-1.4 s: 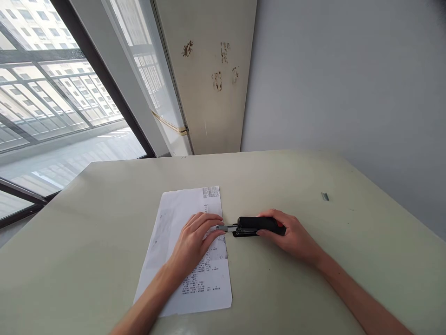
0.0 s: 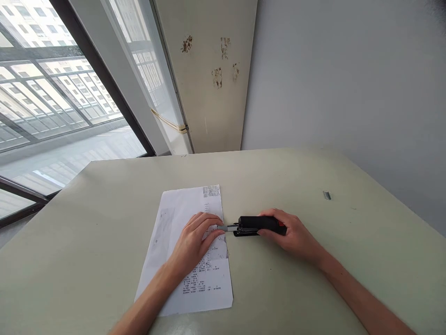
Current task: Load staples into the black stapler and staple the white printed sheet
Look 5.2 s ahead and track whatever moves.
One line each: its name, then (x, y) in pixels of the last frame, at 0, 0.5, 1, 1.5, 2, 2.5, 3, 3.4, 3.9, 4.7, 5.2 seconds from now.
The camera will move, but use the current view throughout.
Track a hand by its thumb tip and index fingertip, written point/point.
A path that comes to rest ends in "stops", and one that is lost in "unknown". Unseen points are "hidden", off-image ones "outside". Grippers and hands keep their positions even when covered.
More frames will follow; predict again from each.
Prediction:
black stapler with orange button: (260, 225) (260, 226) (263, 245) (259, 249) (258, 249) (269, 227) (274, 219) stops
white printed sheet: (189, 249) (189, 249) (189, 249) (189, 249) (189, 249) (188, 249) (204, 274) (212, 286) (208, 291) (213, 293) (219, 296)
silver strip of staples: (222, 228) (225, 229) (239, 259) hidden hidden hidden hidden hidden hidden hidden hidden
left hand: (222, 230)/(224, 227) (220, 235)/(224, 229) (240, 268)/(234, 257) (242, 260)/(233, 252) (242, 264)/(234, 251) (192, 210)/(184, 195) (197, 213)/(192, 205) (208, 220)/(198, 220) (210, 221)/(205, 224) (215, 224)/(214, 225) (218, 225)/(217, 228)
right hand: (259, 230)/(257, 222) (259, 229)/(257, 222) (263, 252)/(259, 241) (254, 255)/(254, 245) (254, 253)/(254, 243) (267, 230)/(266, 222) (271, 221)/(271, 214) (271, 223)/(272, 214) (269, 224)/(271, 216) stops

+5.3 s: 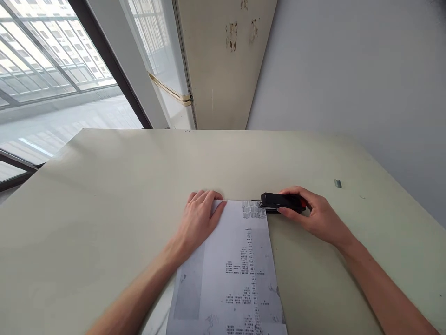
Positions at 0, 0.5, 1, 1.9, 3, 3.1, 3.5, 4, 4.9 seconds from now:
black stapler with orange button: (283, 202) (274, 210) (263, 209) (256, 210) (254, 214) (254, 215) (293, 211) (292, 209) (266, 210)
white printed sheet: (226, 268) (228, 272) (226, 278) stops
right hand: (280, 206)/(278, 198) (270, 215)/(269, 208) (248, 178)/(244, 186) (242, 187)/(238, 188) (240, 190)/(238, 196) (240, 191)/(238, 192) (240, 193)/(239, 185) (238, 192)/(237, 183) (263, 207)/(254, 204)

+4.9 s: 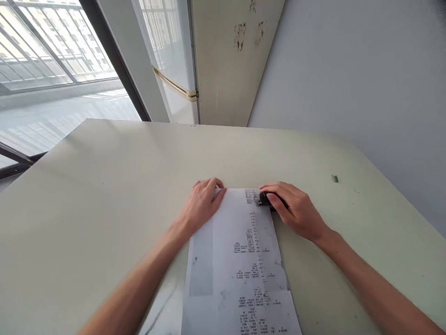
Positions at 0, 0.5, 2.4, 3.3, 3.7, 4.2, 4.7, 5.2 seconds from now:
black stapler with orange button: (272, 199) (282, 192) hidden (228, 174) (231, 177) (247, 189) stops
white printed sheet: (236, 256) (236, 256) (281, 209) (295, 203) (297, 200) (305, 199) stops
left hand: (225, 189)/(223, 192) (225, 188)/(220, 196) (258, 175)/(256, 173) (231, 173)/(222, 167) (233, 176)/(225, 170) (249, 192)/(244, 183) (207, 157)/(214, 162) (182, 147)/(192, 157)
right hand: (269, 196)/(260, 193) (276, 196)/(275, 188) (321, 162)/(318, 176) (282, 182)/(281, 168) (283, 180)/(284, 166) (281, 189)/(273, 179) (271, 180)/(256, 185) (271, 179)/(255, 189)

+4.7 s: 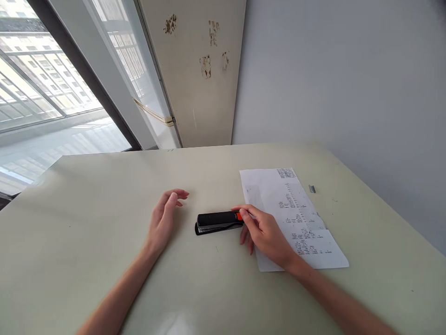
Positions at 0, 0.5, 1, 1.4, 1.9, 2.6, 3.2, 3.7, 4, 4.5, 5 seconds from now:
black stapler with orange button: (219, 222) (218, 223) (219, 230) (220, 236) (222, 236) (230, 214) (226, 214) (189, 178) (168, 178) stops
silver strip of staples: hidden (187, 228) hidden hidden hidden (177, 202) (179, 203) (180, 204) (179, 205) (200, 216) (325, 202)
left hand: (174, 193)/(186, 195) (150, 185)/(164, 192) (168, 191)/(184, 199) (185, 202)/(201, 200) (190, 206)/(199, 204) (200, 214)/(199, 197) (187, 210)/(191, 197) (182, 206)/(180, 204) (179, 206)/(180, 203) (198, 223)/(196, 204) (206, 225)/(210, 215)
right hand: (240, 210)/(231, 212) (240, 209)/(230, 216) (224, 237)/(227, 235) (229, 231)/(240, 250) (233, 224)/(232, 252) (240, 217)/(237, 218) (237, 222)/(234, 216) (196, 180)/(196, 175) (177, 181)/(174, 173) (203, 213)/(205, 214) (330, 202)/(328, 205)

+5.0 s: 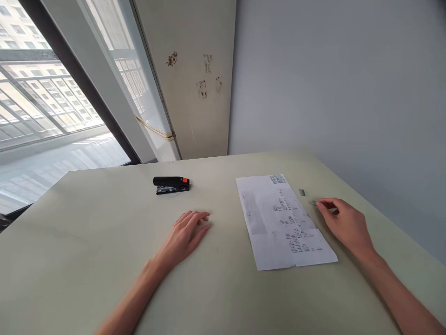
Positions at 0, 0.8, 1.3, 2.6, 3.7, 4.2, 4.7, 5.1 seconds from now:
white printed sheet: (279, 220) (279, 220) (279, 220) (279, 220) (279, 220) (279, 220) (284, 222) (265, 227)
silver strip of staples: (302, 192) (302, 192) (302, 192) (302, 192) (302, 192) (297, 192) (291, 192) (271, 198)
left hand: (208, 228)/(211, 219) (196, 211)/(196, 218) (198, 210)/(197, 220) (199, 213)/(198, 222) stops
right hand: (318, 203)/(318, 206) (246, 231)/(243, 237) (245, 237)/(244, 245) (244, 234)/(243, 241) (260, 212)/(257, 216) (279, 200)/(285, 188) (280, 198)/(289, 184) (267, 206)/(273, 193)

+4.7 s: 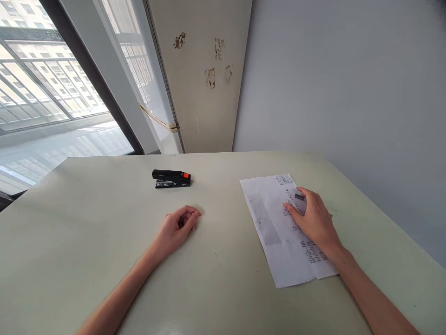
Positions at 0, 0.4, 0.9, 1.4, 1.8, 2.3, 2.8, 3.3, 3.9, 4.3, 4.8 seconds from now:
white printed sheet: (290, 228) (268, 233) (226, 248) (183, 259) (167, 261) (160, 256) (167, 251) stops
silver strip of staples: (300, 196) (277, 201) (219, 232) (179, 243) (164, 250) (155, 246) (162, 243) stops
left hand: (199, 213)/(198, 222) (200, 215)/(199, 225) (205, 224)/(206, 214) (178, 211)/(178, 207) (168, 209)/(166, 196) (156, 207)/(151, 195) (147, 197)/(149, 194) (149, 199)/(150, 192) stops
right hand: (287, 202)/(298, 188) (273, 211)/(280, 196) (265, 220)/(260, 214) (251, 238)/(242, 221) (253, 238)/(243, 226) (253, 239)/(244, 230) stops

